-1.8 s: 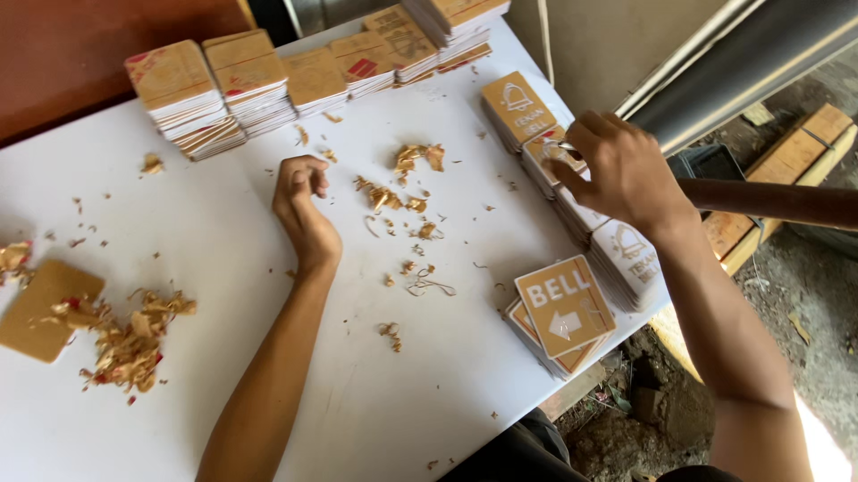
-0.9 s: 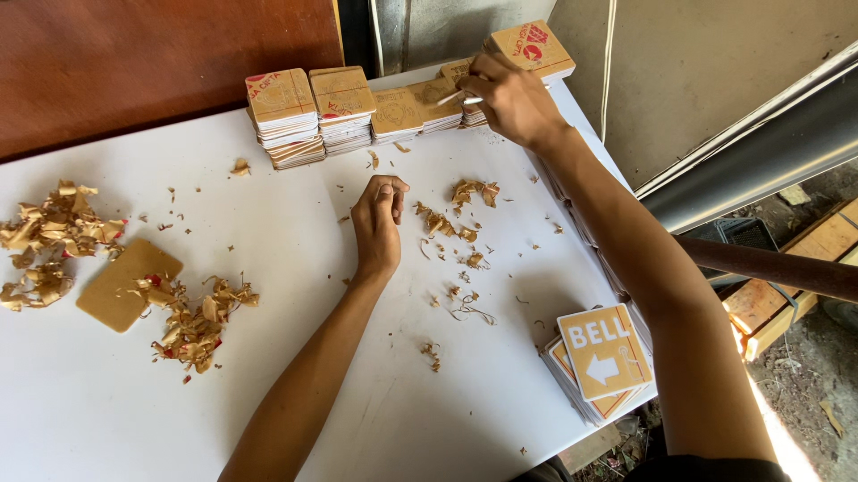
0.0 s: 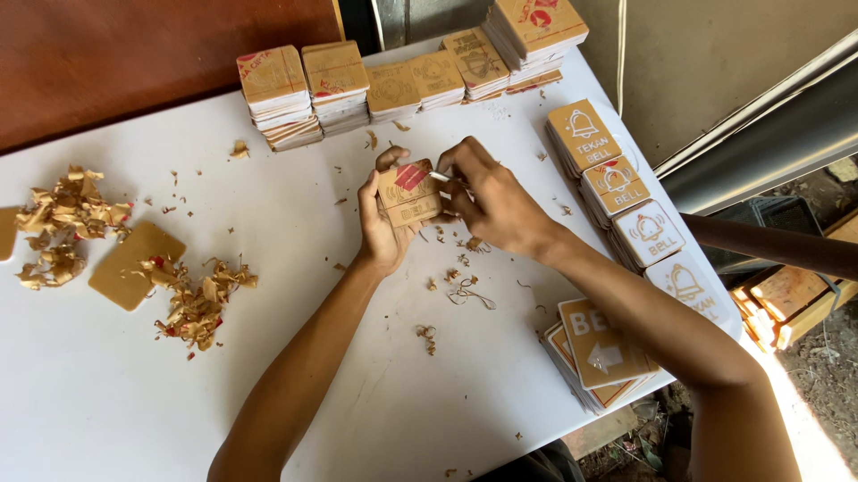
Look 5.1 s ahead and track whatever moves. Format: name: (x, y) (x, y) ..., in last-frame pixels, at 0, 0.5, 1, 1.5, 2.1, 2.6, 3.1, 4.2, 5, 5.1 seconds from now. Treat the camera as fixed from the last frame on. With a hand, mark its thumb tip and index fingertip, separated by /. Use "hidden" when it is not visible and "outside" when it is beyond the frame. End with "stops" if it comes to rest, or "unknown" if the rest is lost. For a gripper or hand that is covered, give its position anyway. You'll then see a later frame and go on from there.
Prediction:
small metal peeling tool: (444, 178) (443, 185) (443, 192) (443, 198) (444, 204) hidden hidden (440, 201) (448, 199) (445, 210)
left hand: (373, 171)/(407, 152) (373, 173)/(420, 160) (378, 175)/(421, 160) (376, 178)/(417, 162) (380, 181)/(422, 167) (378, 181)/(423, 168) (378, 187)/(418, 172) (382, 187)/(423, 159) (363, 181)/(396, 148) (366, 181)/(401, 147)
right hand: (460, 197)/(439, 170) (445, 211)/(430, 202) (443, 211)/(428, 202) (440, 209)/(426, 205) (433, 209)/(419, 205) (439, 210)/(424, 203) (433, 214)/(418, 210) (433, 207)/(419, 188) (442, 204)/(419, 173) (436, 212)/(418, 200)

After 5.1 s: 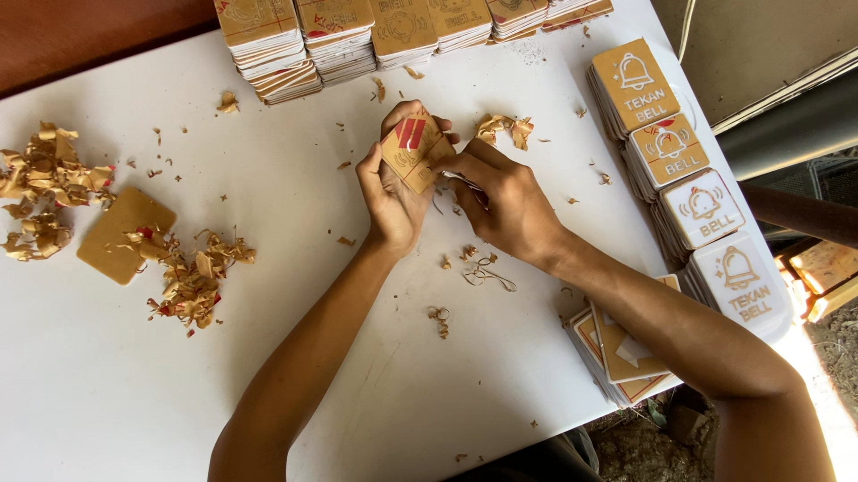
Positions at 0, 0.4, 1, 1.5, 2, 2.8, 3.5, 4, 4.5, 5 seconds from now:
square bell sign covered in brown paper with a red patch: (417, 151) (421, 154) (422, 155) (423, 154) (423, 155) (427, 156) (438, 162) (444, 166) stops
small metal peeling tool: (465, 182) (465, 184) (465, 188) (459, 181) (464, 182) (480, 176) (491, 165) (488, 162) stops
left hand: (372, 145)/(414, 102) (380, 147)/(423, 108) (381, 148)/(425, 112) (381, 142)/(421, 110) (383, 142)/(422, 108) (386, 141)/(429, 107) (400, 143)/(449, 114) (406, 143)/(455, 122) (408, 141)/(454, 116) (417, 143)/(462, 113)
right hand: (454, 184)/(434, 169) (451, 180)/(432, 172) (448, 178)/(430, 176) (447, 181)/(429, 166) (452, 178)/(430, 161) (467, 184)/(456, 139) (476, 162)/(456, 144) (479, 160)/(456, 150) (469, 168)/(454, 137) (465, 163)/(448, 143)

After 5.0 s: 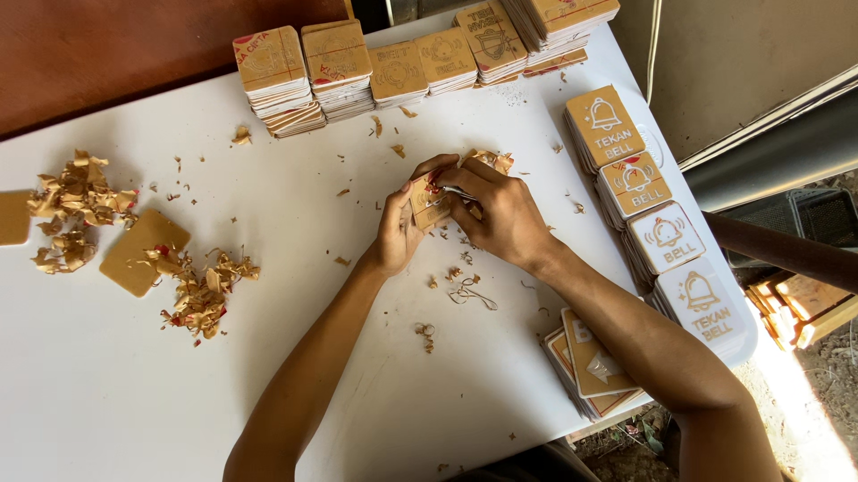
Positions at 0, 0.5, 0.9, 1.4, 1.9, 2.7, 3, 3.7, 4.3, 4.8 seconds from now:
square bell sign covered in brown paper with a red patch: (432, 198) (430, 193) (415, 186) (416, 189) stops
small metal peeling tool: (461, 195) hidden hidden hidden (489, 182) hidden hidden hidden hidden hidden
left hand: (406, 178)/(447, 151) (403, 183)/(444, 153) (373, 169)/(421, 143) (377, 168)/(424, 144) (378, 171)/(418, 149) (376, 175)/(423, 153) (381, 174)/(431, 157) (372, 174)/(420, 167) stops
right hand: (446, 196)/(431, 180) (441, 233)/(430, 236) (475, 193)/(468, 188) (483, 184)/(460, 149) (475, 194)/(483, 175) (456, 210)/(431, 197) (450, 210)/(434, 201) (436, 214)/(421, 208) (437, 212)/(416, 202) (444, 209)/(425, 202)

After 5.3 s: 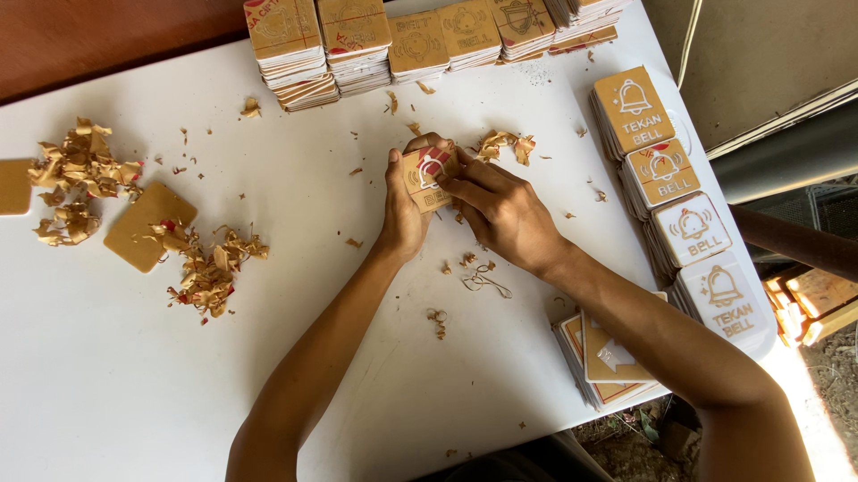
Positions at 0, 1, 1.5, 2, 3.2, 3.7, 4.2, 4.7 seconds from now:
left hand: (389, 153)/(440, 144) (400, 151)/(454, 136) (402, 151)/(457, 140) (402, 151)/(457, 143) (409, 154)/(462, 148) (406, 152)/(458, 146) (404, 153)/(455, 146) (403, 152)/(450, 146)
right hand: (456, 196)/(442, 190) (455, 193)/(435, 185) (455, 195)/(436, 189) (455, 195)/(436, 191) (467, 184)/(444, 171) (454, 193)/(429, 174) stops

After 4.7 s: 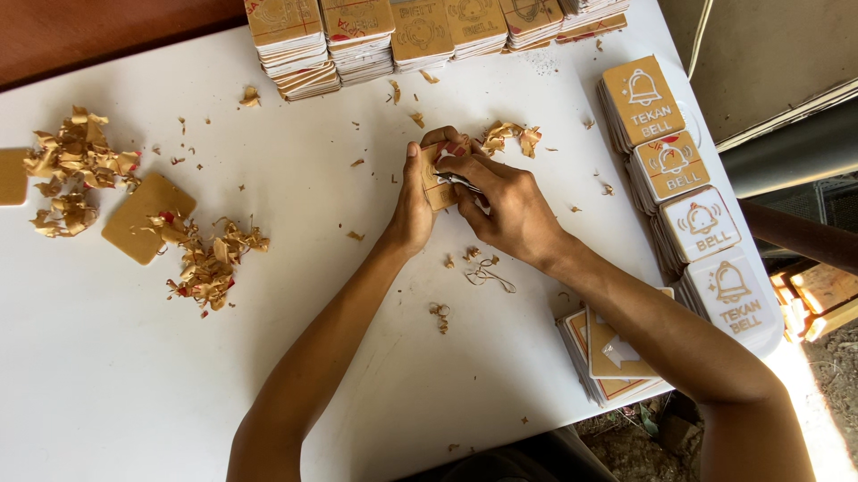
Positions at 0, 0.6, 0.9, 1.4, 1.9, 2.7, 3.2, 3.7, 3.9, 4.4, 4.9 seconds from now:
small metal peeling tool: (460, 181) (460, 181) (461, 182) (462, 183) (464, 187) (471, 188) (471, 191) (472, 195) (471, 195) (469, 191) (523, 145)
right hand: (457, 184)/(434, 164) (474, 177)/(449, 160) (459, 191)/(438, 163) (459, 189)/(439, 166) (460, 189)/(440, 176) (460, 190)/(442, 177) (459, 189)/(443, 185) (459, 189)/(442, 185) (456, 190)/(439, 187) (455, 192)/(442, 186) (509, 144)/(491, 107)

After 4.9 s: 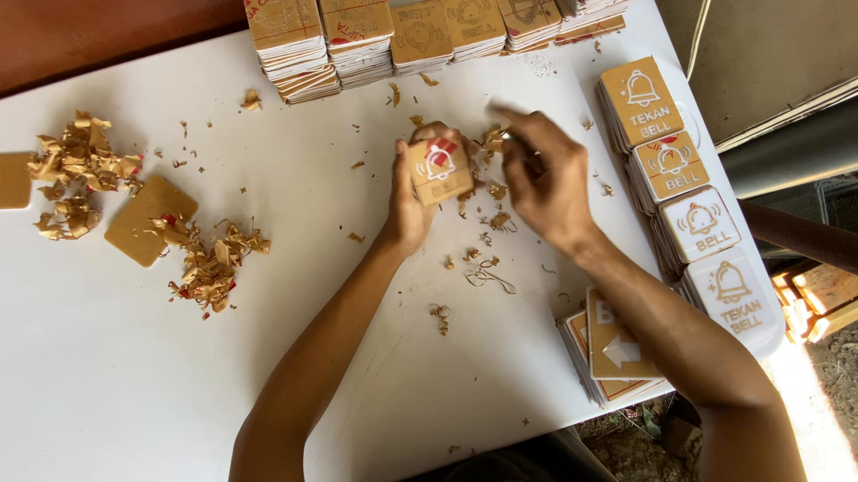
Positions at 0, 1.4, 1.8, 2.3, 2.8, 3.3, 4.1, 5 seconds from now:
square bell sign covered in brown paper with a red patch: (440, 167) (420, 184) stops
small metal peeling tool: (520, 146) (471, 195) (470, 195) (467, 185) (468, 187) (507, 155) (472, 184) (469, 187)
left hand: (394, 143)/(450, 130) (389, 184)/(433, 145) (392, 187)/(432, 147) (390, 181)/(425, 144) (395, 184)/(437, 145) (393, 182)/(436, 143) (390, 180)/(430, 140) (398, 189)/(433, 145)
right hand: (506, 145)/(489, 109) (454, 187)/(438, 181) (454, 187)/(439, 181) (454, 186)/(441, 171) (456, 185)/(437, 171) (497, 152)/(478, 128) (460, 182)/(444, 172) (458, 186)/(443, 174)

